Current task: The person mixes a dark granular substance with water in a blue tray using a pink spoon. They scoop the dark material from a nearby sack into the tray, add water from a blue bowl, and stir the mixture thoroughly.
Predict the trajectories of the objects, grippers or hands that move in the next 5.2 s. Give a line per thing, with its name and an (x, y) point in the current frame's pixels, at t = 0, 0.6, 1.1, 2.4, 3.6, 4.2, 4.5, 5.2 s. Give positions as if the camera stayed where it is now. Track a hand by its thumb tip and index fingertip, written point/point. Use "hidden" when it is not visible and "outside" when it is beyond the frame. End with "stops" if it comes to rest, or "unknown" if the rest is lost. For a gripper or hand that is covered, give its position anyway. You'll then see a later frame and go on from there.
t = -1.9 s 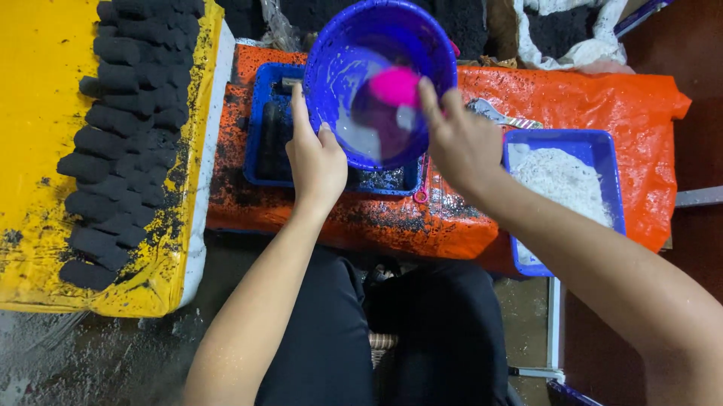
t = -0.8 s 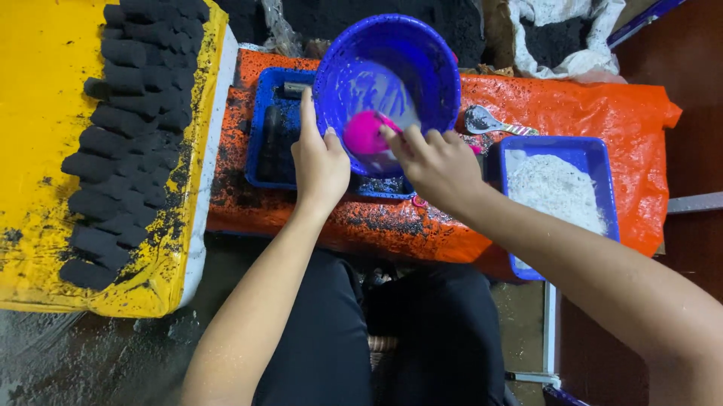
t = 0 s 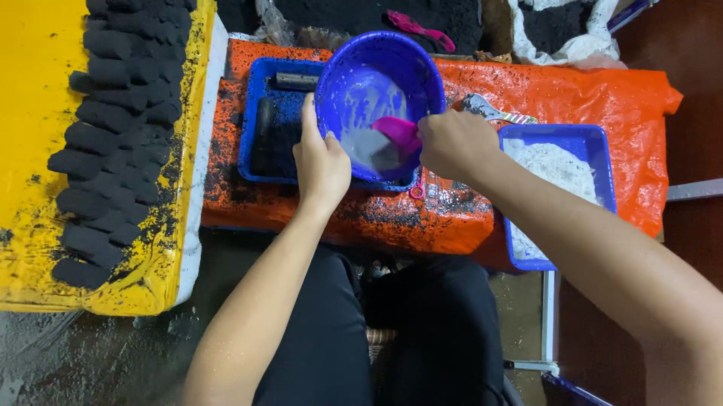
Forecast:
round blue bowl: (380, 106) (386, 100) (367, 87) (378, 79) (369, 84) (374, 93) (384, 91) (379, 96)
bright pink ladle spoon: (404, 133) (383, 117) (409, 75) (399, 117) (407, 68) (408, 92) (395, 120) (392, 60)
left hand: (325, 137)/(310, 98) (330, 136)/(310, 97) (311, 126)/(286, 89) (325, 121)/(304, 73) (312, 121)/(287, 78) (320, 124)/(304, 76) (328, 125)/(310, 79) (321, 127)/(299, 88)
right hand: (427, 149)/(431, 148) (393, 131)/(392, 131) (432, 80)/(432, 89) (423, 120)/(426, 141) (428, 63)/(422, 51) (431, 93)/(440, 89) (413, 115)/(429, 135) (410, 69)/(406, 88)

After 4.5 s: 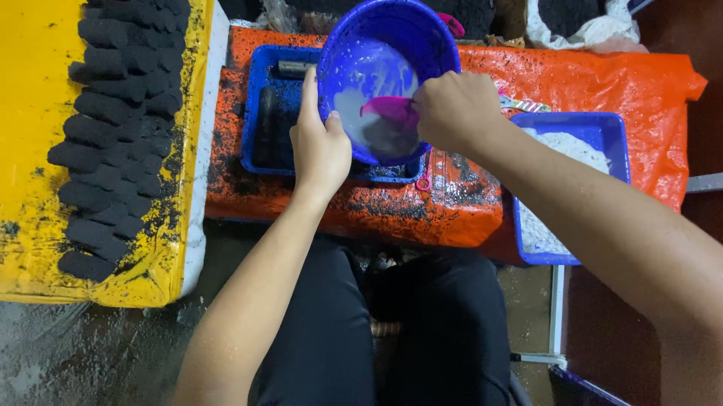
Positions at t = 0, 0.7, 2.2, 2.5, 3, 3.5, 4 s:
round blue bowl: (389, 79) (383, 84) (406, 94) (440, 103) (485, 131) (477, 143) (474, 144)
bright pink ladle spoon: (400, 109) (397, 47) (441, 88) (466, 101) (503, 145) (493, 160) (499, 164)
left hand: (330, 115)/(311, 66) (323, 118)/(300, 77) (359, 117)/(339, 80) (395, 121)/(380, 90) (452, 132)/(441, 107) (446, 146)/(433, 119) (443, 159)/(440, 138)
right hand: (420, 104)/(436, 125) (416, 55)/(412, 75) (467, 80)/(474, 74) (491, 101)/(501, 95) (532, 145)/(533, 136) (520, 156)/(518, 153) (486, 85)/(496, 87)

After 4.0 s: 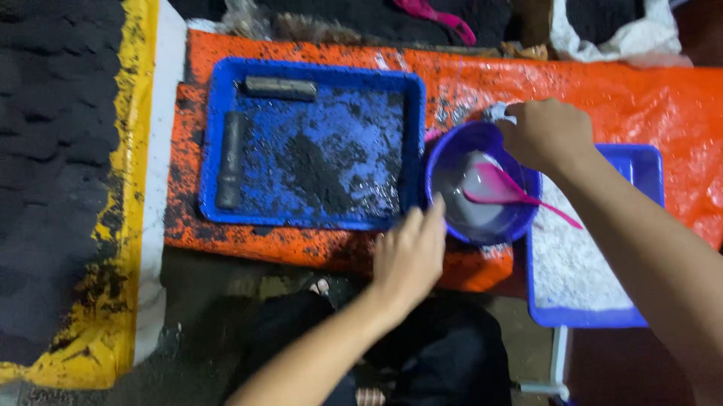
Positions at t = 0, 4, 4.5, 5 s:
charcoal-stained pink spoon: (435, 17) outside (358, 82) (352, 143)
right hand: (499, 122)/(511, 120) outside/(396, 5) (387, 84)/(392, 100) (381, 145)/(393, 157)

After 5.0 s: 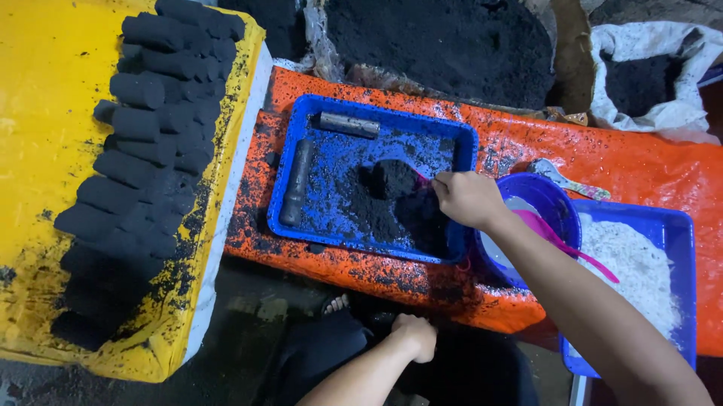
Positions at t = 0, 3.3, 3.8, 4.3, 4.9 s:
charcoal-stained pink spoon: (419, 179) (380, 33) (408, 37) (441, 92) (433, 182)
right hand: (438, 183)/(446, 195) (391, 37)/(398, 50) (420, 40)/(419, 46) (460, 102)/(470, 117) (448, 194)/(446, 190)

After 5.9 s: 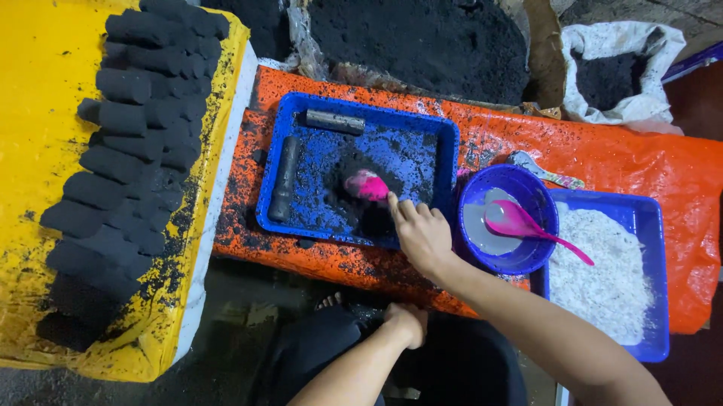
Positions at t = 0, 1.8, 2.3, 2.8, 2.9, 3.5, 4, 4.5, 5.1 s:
charcoal-stained pink spoon: (373, 188) (383, 43) (374, 37) (418, 33) (423, 36) (418, 161) (390, 185) (397, 186) (500, 222)
right hand: (406, 217)/(395, 196) (406, 61)/(403, 71) (394, 52)/(389, 55) (437, 51)/(427, 50) (441, 58)/(433, 59) (432, 177)/(426, 173) (423, 201)/(409, 184) (413, 205)/(410, 190) (502, 230)/(494, 221)

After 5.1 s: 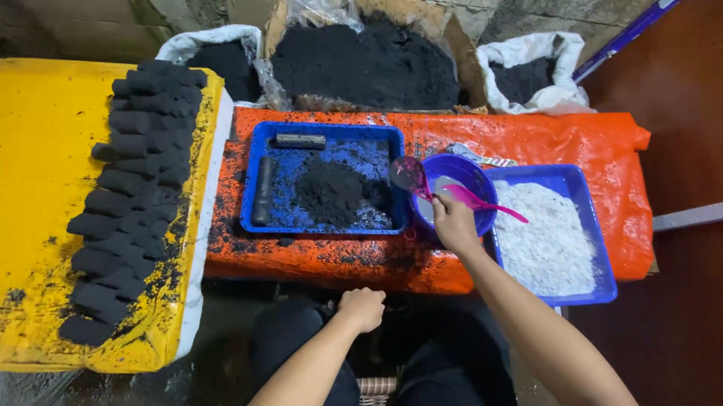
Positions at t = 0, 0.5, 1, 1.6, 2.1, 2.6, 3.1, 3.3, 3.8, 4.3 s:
round blue bowl: (452, 197) (452, 197) (452, 197) (452, 197) (452, 197) (453, 196) (409, 167) (363, 146) (291, 134) (281, 115)
bright pink ladle spoon: (477, 202) (477, 202) (477, 202) (477, 202) (466, 202) (474, 182) (431, 138) (369, 133) (310, 140) (327, 132)
charcoal-stained pink spoon: (416, 183) (397, 183) (414, 137) (438, 146) stops
left hand: (379, 305)/(381, 297) (375, 310)/(370, 312) (381, 300)/(375, 304) (396, 281)/(395, 280) (426, 198)/(409, 184) (419, 194)/(418, 190) (370, 169)/(373, 165) (324, 156)/(326, 149) (247, 152)/(247, 143) (234, 142)/(234, 132)
right hand: (435, 199)/(430, 195) (413, 197)/(416, 198) (438, 160)/(436, 171) (457, 144)/(453, 145) (487, 200)/(492, 183) (488, 187)/(493, 190) (452, 149)/(448, 139) (393, 149)/(384, 139) (323, 140)/(320, 141) (348, 153)/(330, 130)

